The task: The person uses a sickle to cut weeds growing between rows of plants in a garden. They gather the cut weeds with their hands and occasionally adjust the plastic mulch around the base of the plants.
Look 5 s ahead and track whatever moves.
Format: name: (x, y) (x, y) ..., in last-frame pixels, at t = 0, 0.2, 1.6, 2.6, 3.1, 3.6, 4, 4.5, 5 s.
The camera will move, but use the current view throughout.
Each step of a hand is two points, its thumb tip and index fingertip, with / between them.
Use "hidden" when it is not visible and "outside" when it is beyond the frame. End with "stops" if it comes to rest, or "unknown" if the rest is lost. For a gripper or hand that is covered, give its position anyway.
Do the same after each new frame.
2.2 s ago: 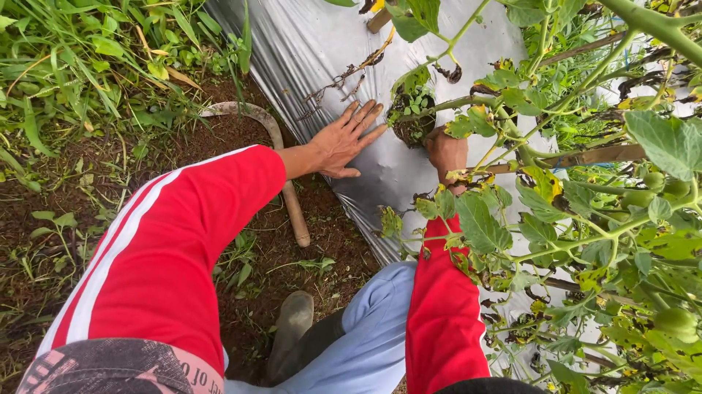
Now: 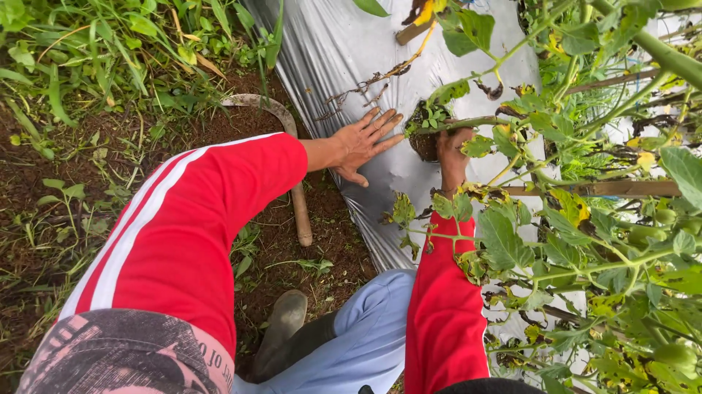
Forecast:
handful of small green weeds: (430, 116) (430, 116) (434, 117) (459, 142) (453, 138) (422, 133) (417, 128) (427, 111) (428, 111)
left hand: (371, 192)/(404, 135) (373, 188)/(407, 137) (372, 173)/(398, 125) (365, 182)/(398, 126) (364, 178)/(398, 125) (368, 161)/(397, 120) (375, 163)/(398, 117) stops
right hand: (445, 132)/(450, 123) (432, 142)/(434, 139) (430, 123)/(446, 115) (446, 131)/(451, 129) (441, 138)/(449, 135) (418, 141)/(426, 130) (415, 130)/(415, 122) (426, 120)/(428, 106) (429, 122)/(427, 119)

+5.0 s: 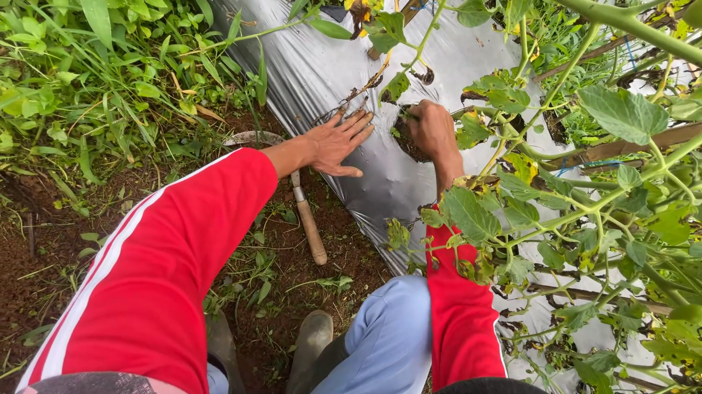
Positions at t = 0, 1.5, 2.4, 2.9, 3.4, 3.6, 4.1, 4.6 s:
sickle with wooden handle: (297, 190) (297, 190) (297, 190) (297, 192) (251, 129) (235, 152) (230, 123) (201, 177)
handful of small green weeds: (407, 116) (433, 146) hidden hidden hidden hidden hidden hidden
left hand: (364, 176)/(376, 127) (360, 182)/(375, 130) (210, 249)/(198, 224) (182, 258)/(169, 236) (150, 266)/(135, 249) (153, 273)/(133, 263) (163, 313)/(142, 300) (169, 295)/(150, 287)
right hand: (409, 126)/(406, 123) (429, 152)/(426, 140) (292, 190)/(288, 177) (297, 224)/(299, 223) (233, 180)/(236, 181) (224, 196)/(229, 197) (227, 173)/(227, 172) (221, 205)/(222, 204)

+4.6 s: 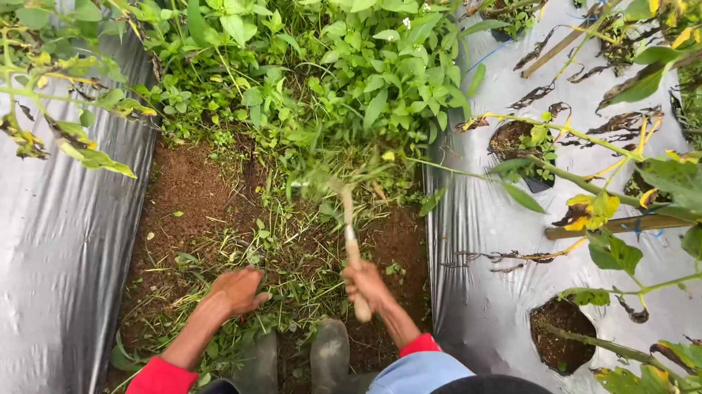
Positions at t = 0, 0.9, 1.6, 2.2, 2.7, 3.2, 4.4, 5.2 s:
sickle with wooden handle: (350, 232) (364, 238) (338, 236) (405, 204) (425, 187) (368, 185) (444, 209) (430, 205)
left hand: (264, 296)/(258, 279) (268, 297)/(259, 280) (273, 293)/(264, 274) (271, 292)/(265, 267) (269, 293)/(259, 268) (262, 292)/(255, 270) (267, 297)/(252, 283) (267, 296)/(259, 274)
right hand: (349, 263)/(350, 262) (346, 276)/(347, 272) (338, 265)/(338, 262) (365, 236)/(369, 234) (375, 215)/(379, 213) (342, 229)/(345, 225) (393, 229)/(398, 230) (389, 232)/(394, 229)

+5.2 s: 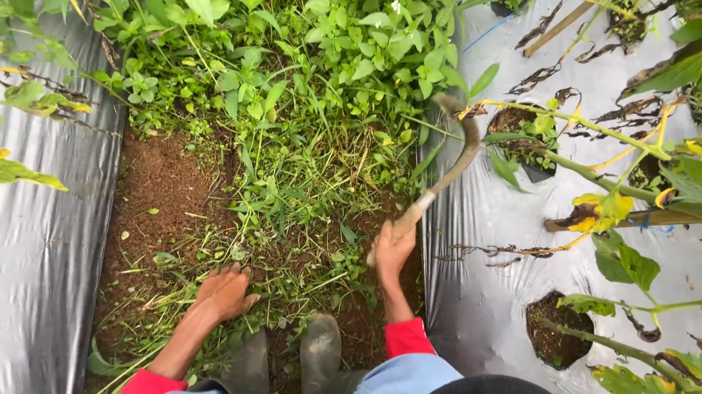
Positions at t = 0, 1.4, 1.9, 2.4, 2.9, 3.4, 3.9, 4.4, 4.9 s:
sickle with wooden handle: (426, 199) (390, 163) (325, 202) (296, 199) (337, 164) (354, 142) (386, 114) (448, 112) (427, 129)
left hand: (257, 297)/(248, 274) (264, 264)/(265, 246) (252, 241)/(247, 222) (239, 234)/(235, 214) (259, 230)/(251, 211) (254, 205)/(247, 191) (243, 207)/(237, 192) (242, 203)/(235, 189) (248, 205)/(243, 191)
right hand: (383, 228)/(388, 225) (356, 206)/(358, 204) (325, 241)/(326, 240) (306, 247)/(308, 245) (327, 211)/(332, 212) (348, 193)/(351, 191) (350, 164)/(353, 160) (384, 142)/(387, 139) (369, 164)/(372, 162)

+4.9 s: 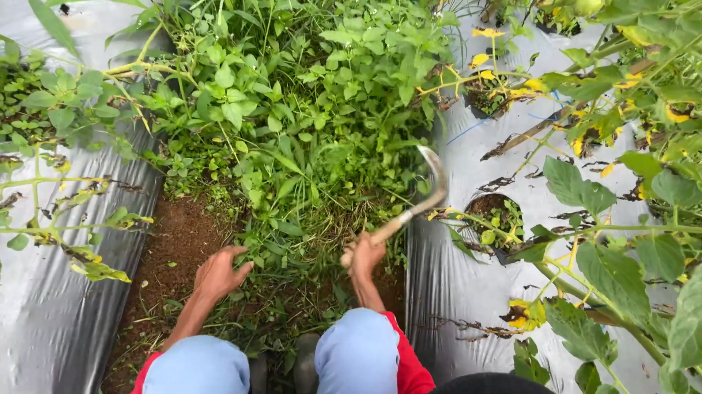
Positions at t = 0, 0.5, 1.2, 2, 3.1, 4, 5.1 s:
sickle with wooden handle: (406, 217) (381, 230) (340, 156) (404, 157) (344, 195) (328, 204) (401, 218)
left hand: (249, 270)/(247, 255) (250, 270)/(247, 256) (254, 275)/(247, 259) (255, 281)/(249, 264) (251, 280)/(247, 265) (254, 283)/(252, 265) (259, 283)/(258, 262)
right hand: (355, 242)/(358, 240) (345, 254)/(349, 253) (322, 201)/(323, 197) (366, 169)/(363, 177) (332, 240)/(333, 239) (320, 244)/(321, 241) (365, 253)/(367, 253)

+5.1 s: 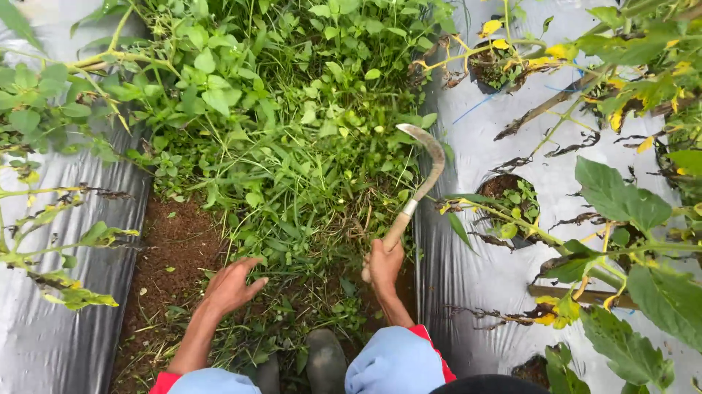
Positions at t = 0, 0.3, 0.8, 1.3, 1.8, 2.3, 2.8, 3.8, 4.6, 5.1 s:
sickle with wooden handle: (410, 206) (415, 215) (343, 220) (295, 265) (308, 234) (333, 215) (327, 215) (304, 158) (291, 175) (284, 166)
left hand: (265, 283)/(262, 261) (274, 289)/(273, 266) (259, 290)/(254, 267) (274, 282)/(274, 261) (275, 286)/(273, 266) (273, 285)/(269, 264) (264, 294)/(259, 270) (245, 302)/(234, 278) stops
right hand: (374, 245)/(377, 245) (372, 247)/(376, 246) (332, 271)/(333, 266) (314, 298)/(312, 293) (320, 272)/(321, 267) (319, 259)/(322, 257) (317, 267)/(318, 262) (289, 204)/(290, 201) (289, 230)/(289, 227) (271, 215)/(272, 212)

